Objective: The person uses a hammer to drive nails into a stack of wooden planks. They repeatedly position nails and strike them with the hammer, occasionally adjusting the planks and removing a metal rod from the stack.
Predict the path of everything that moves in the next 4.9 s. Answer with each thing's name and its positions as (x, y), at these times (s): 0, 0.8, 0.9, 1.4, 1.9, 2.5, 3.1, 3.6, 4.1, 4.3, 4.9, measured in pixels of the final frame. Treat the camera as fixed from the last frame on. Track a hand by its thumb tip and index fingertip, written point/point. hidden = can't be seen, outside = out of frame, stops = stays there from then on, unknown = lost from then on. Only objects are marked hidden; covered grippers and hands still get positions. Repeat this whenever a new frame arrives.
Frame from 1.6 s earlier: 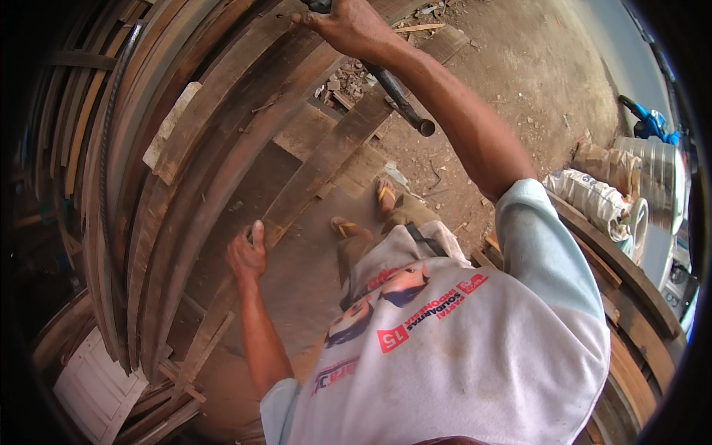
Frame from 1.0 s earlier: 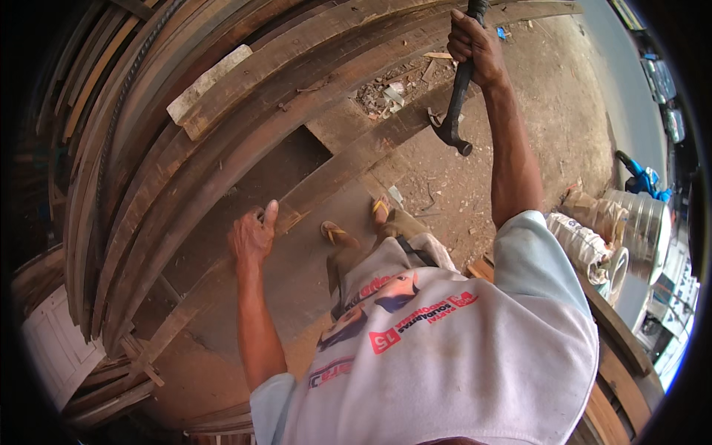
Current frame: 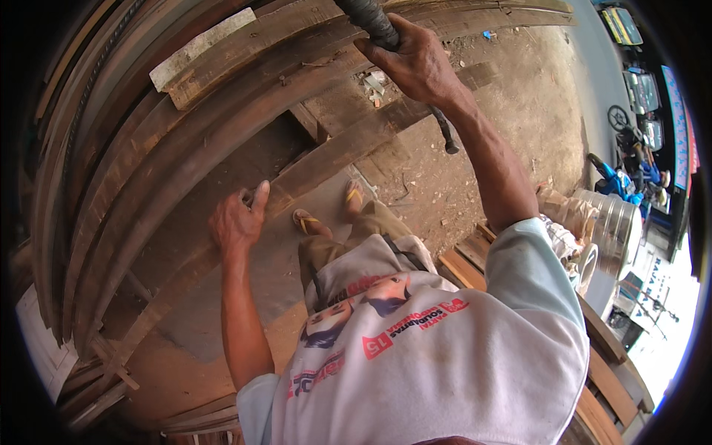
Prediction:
claw hammer with black wrapped handle: (389, 40) (445, 59) (427, 41) (468, 48) (521, 85) (516, 84) (473, 157) (419, 177) (631, 220) (488, 159) (485, 162)
long narrow wooden plank: (278, 194) (274, 198) (274, 196) (263, 201) (264, 202) (269, 196) (270, 188) (267, 185) (273, 185) stops
left hand: (268, 184)/(242, 193) (261, 184)/(237, 196) (263, 183)/(236, 196) (253, 186)/(229, 201) (255, 183)/(233, 205) (259, 181)/(231, 194) (256, 178)/(235, 191) (252, 177)/(226, 187) stops
right hand: (355, 48)/(367, 38) (409, 27)/(413, 21) (393, 23)/(398, 12) (437, 10)/(437, 17) (521, 61)/(513, 63) (502, 47)/(496, 45) (495, 190)/(475, 149) (428, 184)/(409, 188) (599, 194)/(601, 170) (490, 162)/(499, 162) (495, 172)/(501, 172)

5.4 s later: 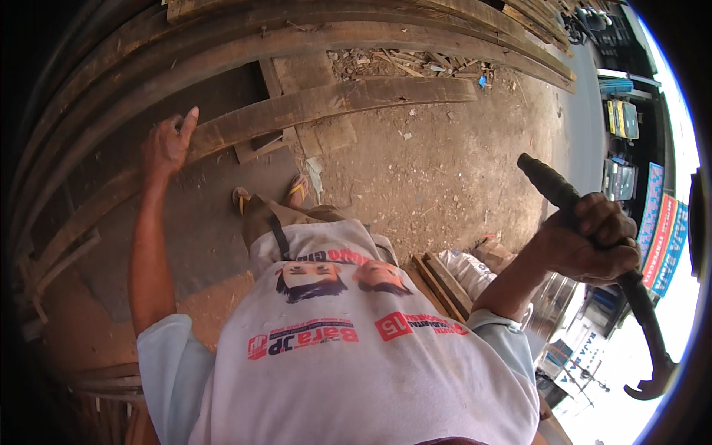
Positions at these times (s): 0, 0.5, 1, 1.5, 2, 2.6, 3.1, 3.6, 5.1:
claw hammer with black wrapped handle: (610, 256) (440, 173) (404, 172) (404, 157) (397, 154) (404, 142) (398, 143) (411, 150) (489, 136)
long narrow wooden plank: (217, 135) (211, 136) (202, 133) (199, 127) (197, 129) (194, 127) (194, 126) (198, 130) (205, 143)
left hand: (196, 114)/(174, 120) (198, 115)/(178, 114) (205, 162)/(196, 118) (203, 161)/(193, 114) (201, 161)/(188, 114) (200, 160)/(186, 112) (200, 155)/(187, 108) (204, 162)/(189, 122) (204, 159)/(192, 130)
right hand: (596, 211)/(574, 211) (422, 181)/(424, 190) (396, 171)/(393, 184) (402, 158)/(395, 172) (399, 155)/(393, 164) (393, 145)/(388, 158) (394, 137)/(390, 153) (412, 151)/(409, 163) (469, 149)/(472, 160)

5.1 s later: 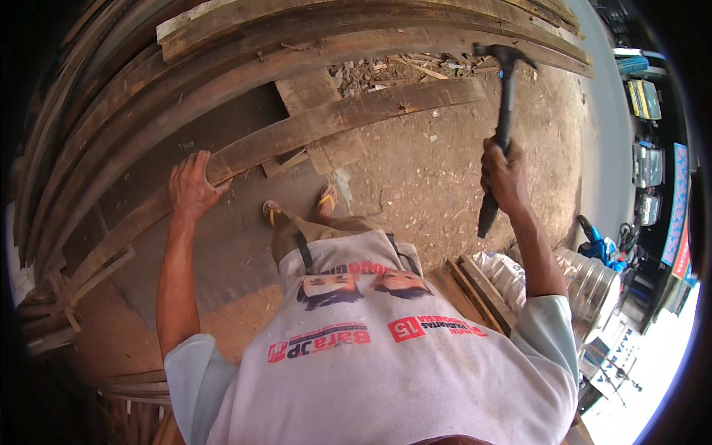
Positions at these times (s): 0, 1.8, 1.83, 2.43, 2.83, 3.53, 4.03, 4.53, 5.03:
claw hammer with black wrapped handle: (503, 133) (441, 169) (435, 169) (274, 192) (184, 223) (89, 240) (89, 251) (91, 277) (96, 273)
long narrow wooden plank: (228, 162) (185, 189) (180, 193) (140, 210) (140, 210) (140, 210) (140, 210) (98, 263) (96, 276)
left hand: (223, 181)/(208, 155) (233, 182)/(214, 154) (236, 181)/(217, 152) (254, 293)/(246, 295) (244, 323)/(249, 323) (202, 323)/(206, 321) (123, 312)/(131, 309) (72, 295)/(80, 286) (72, 298)/(81, 287)
right hand: (483, 151)/(488, 161) (426, 181)/(437, 186) (421, 183)/(433, 190) (271, 219)/(290, 214) (184, 243)/(202, 228) (90, 255)/(101, 242) (90, 266)/(100, 254) (94, 289)/(98, 281) (99, 285)/(101, 279)

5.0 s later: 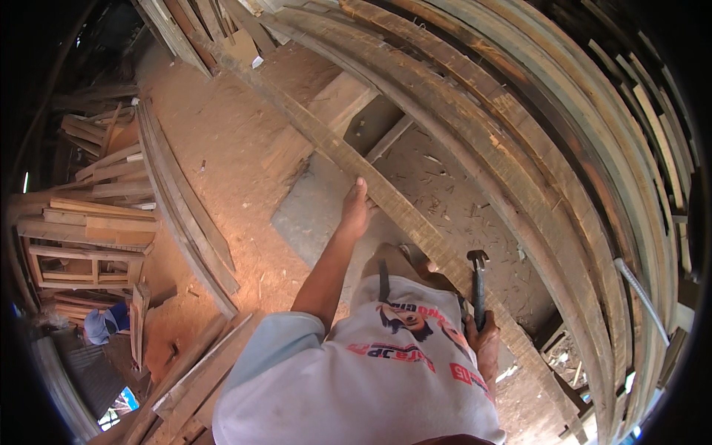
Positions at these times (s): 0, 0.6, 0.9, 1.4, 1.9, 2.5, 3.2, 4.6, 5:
claw hammer with black wrapped handle: (478, 300) (487, 295) (482, 283) (482, 278) (449, 283) (486, 353) (490, 385) (512, 374) (515, 363)
long narrow wooden plank: (406, 217) (411, 211) (425, 198) (418, 175) (466, 240) (487, 253) (524, 282) (505, 268) (505, 271)
left hand: (360, 177)/(370, 178) (362, 168)/(384, 162) (389, 163)/(390, 169) (349, 121)/(371, 128) (351, 104)/(365, 113) (359, 127)/(343, 123) (481, 263)/(517, 250) (484, 268)/(511, 250) (486, 271)/(514, 254)
right hand: (469, 316)/(479, 320) (473, 311)/(481, 324) (466, 295)/(471, 311) (461, 288)/(461, 304) (435, 290)/(446, 295) (478, 353)/(475, 353) (490, 382)/(478, 382) (517, 371)/(502, 368) (521, 357)/(506, 359)

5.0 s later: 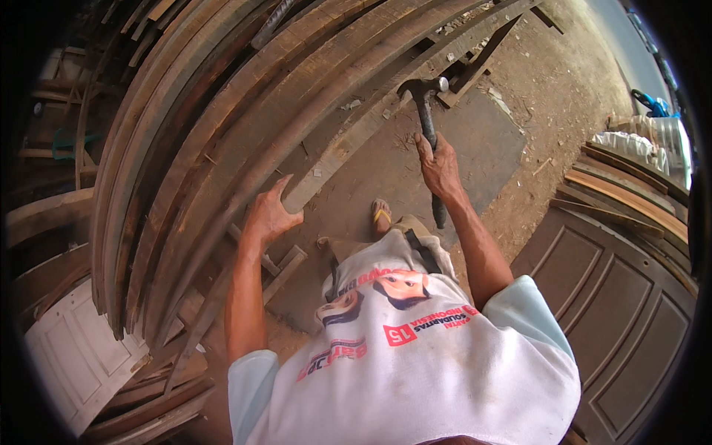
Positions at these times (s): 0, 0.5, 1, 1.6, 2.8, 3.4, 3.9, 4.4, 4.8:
claw hammer with black wrapped handle: (429, 139) (423, 137) (474, 125) (453, 133) (430, 146) (435, 165) (508, 158) (541, 124) (499, 52)
long narrow wooden plank: (334, 154) (331, 156) (334, 157) (339, 156) (341, 151) (333, 162) (341, 131) (359, 135) (352, 151)
left hand: (300, 213)/(287, 174) (298, 215)/(286, 177) (299, 216)/(288, 176) (299, 217)/(284, 176) (297, 216)/(285, 176) (303, 218)/(284, 181) (290, 211)/(282, 176) (302, 218)/(295, 193) (306, 216)/(295, 192)
right hand: (417, 135)/(426, 150) (418, 133)/(424, 142) (451, 127)/(446, 134) (439, 142)/(462, 151) (414, 143)/(425, 154) (423, 149)/(424, 158) (515, 146)/(491, 115) (500, 126)/(509, 125) (495, 8)/(492, 14)

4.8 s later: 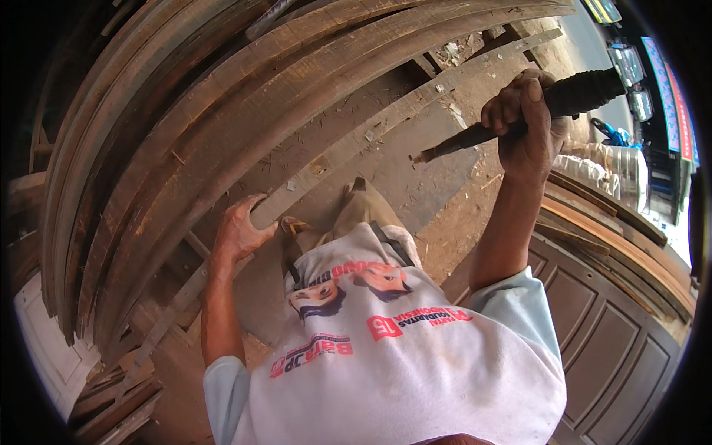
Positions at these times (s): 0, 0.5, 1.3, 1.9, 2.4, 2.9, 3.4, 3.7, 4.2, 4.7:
claw hammer with black wrapped handle: (517, 118) (383, 80) (413, 89) (398, 98) (450, 66) (435, 58) (415, 57) (350, 40) (340, 37) (511, 188)
long narrow wooden plank: (328, 162) (318, 169) (317, 169) (318, 165) (323, 162) (326, 162) (324, 160) (325, 163) (324, 159) (371, 136)
left hand: (274, 225)/(264, 198) (272, 225)/(252, 209) (276, 221)/(255, 204) (280, 219)/(256, 200) (275, 216)/(252, 199) (287, 214)/(261, 195) (287, 213)/(261, 196) (288, 214)/(262, 192) (283, 217)/(258, 198) (347, 186)/(357, 162)
right hand: (531, 83)/(521, 81) (349, 98)/(364, 88) (373, 62)/(391, 59) (373, 51)/(396, 64) (445, 11)/(455, 23) (405, 15)/(421, 26) outside (301, 40)/(340, 25) (307, 44)/(341, 29) (574, 163)/(517, 197)

